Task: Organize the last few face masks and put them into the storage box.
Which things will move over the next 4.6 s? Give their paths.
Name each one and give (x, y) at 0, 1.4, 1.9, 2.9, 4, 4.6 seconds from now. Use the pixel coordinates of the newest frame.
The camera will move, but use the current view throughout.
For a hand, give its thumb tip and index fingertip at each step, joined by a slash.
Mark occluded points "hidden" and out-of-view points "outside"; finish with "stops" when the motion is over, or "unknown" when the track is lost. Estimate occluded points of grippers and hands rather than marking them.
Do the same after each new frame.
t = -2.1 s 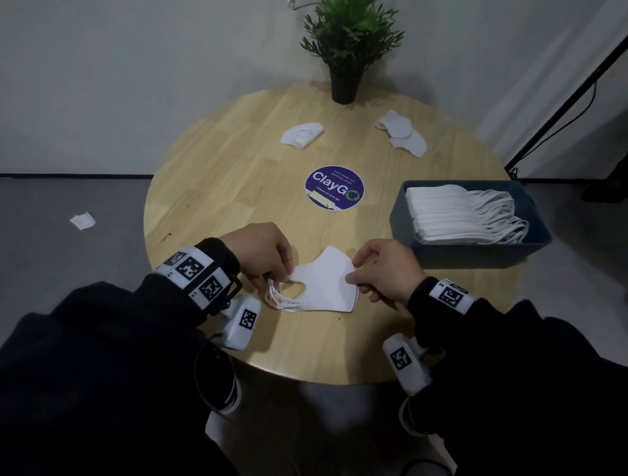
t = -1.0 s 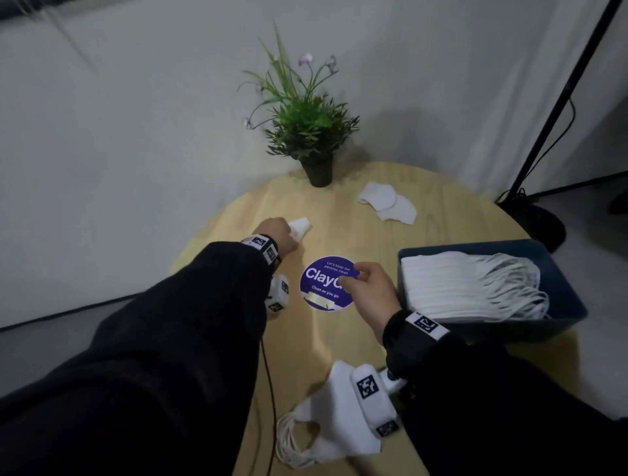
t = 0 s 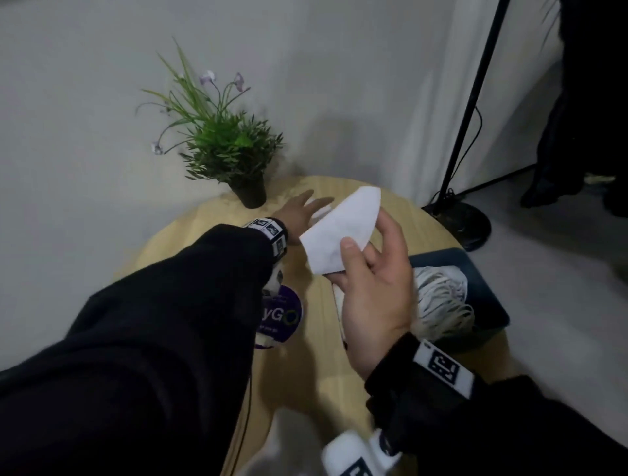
white face mask: (341, 231) (268, 421) (271, 373) (236, 443) hidden hidden
white face mask: hidden (273, 448) (265, 424) (252, 438) (256, 418) (253, 418)
left hand: (325, 220)/(315, 198) (234, 389)/(246, 373) (243, 417)/(257, 402) (220, 452)/(220, 432) (219, 409)/(213, 402) (219, 410)/(211, 406)
right hand: (345, 242)/(362, 206) (288, 378)/(283, 365) (294, 335)/(282, 341) (264, 409)/(260, 409) (260, 403)/(262, 397) (265, 399)/(263, 404)

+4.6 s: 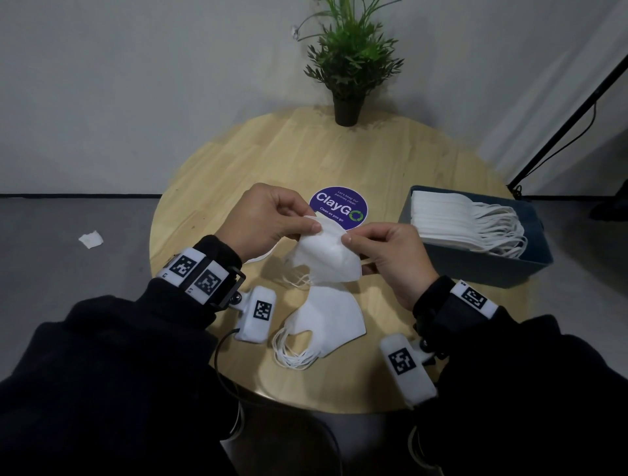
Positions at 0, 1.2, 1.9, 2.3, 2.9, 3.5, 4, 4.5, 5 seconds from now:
stack of white face masks: (330, 317) (330, 317) (329, 324) (332, 330) (340, 348) (340, 348) (340, 348) (339, 338) (340, 334)
white face mask: (327, 253) (328, 308) (328, 312) (331, 316) hidden hidden hidden hidden hidden
white face mask: (261, 256) (261, 256) (261, 256) (261, 256) (303, 270) (345, 277) (340, 321) (337, 329) (339, 328)
left hand: (315, 229)/(311, 224) (287, 332)/(283, 314) (288, 337)/(285, 325) (319, 339)/(310, 323) (276, 257)/(279, 260) (312, 281)/(299, 282) (293, 323)/(290, 306) (290, 328)/(282, 313) (304, 324)/(292, 305)
right hand: (346, 238)/(344, 240) (350, 294)/(351, 292) (353, 299)/(354, 296) (339, 312)/(333, 300) (325, 265)/(329, 245) (351, 244)/(340, 246) (350, 291)/(354, 290) (350, 302)/(356, 302) (347, 297)/(357, 288)

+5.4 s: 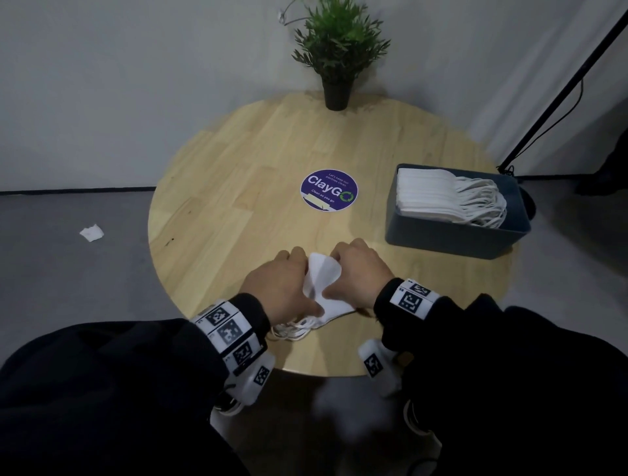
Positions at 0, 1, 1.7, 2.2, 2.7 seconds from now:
stack of white face masks: (324, 287) (619, 155) (587, 207) hidden hidden
blue storage box of masks: (459, 211) (459, 211) (459, 211) (407, 196) (337, 173)
left hand: (322, 314)/(301, 273) (503, 161)/(511, 167) (503, 210)/(524, 217) (364, 191)/(366, 194) (290, 169)/(295, 174)
right hand: (328, 294)/(333, 263) (553, 162)/(573, 151) (522, 211)/(529, 194) (482, 178)/(462, 186) (393, 150)/(375, 159)

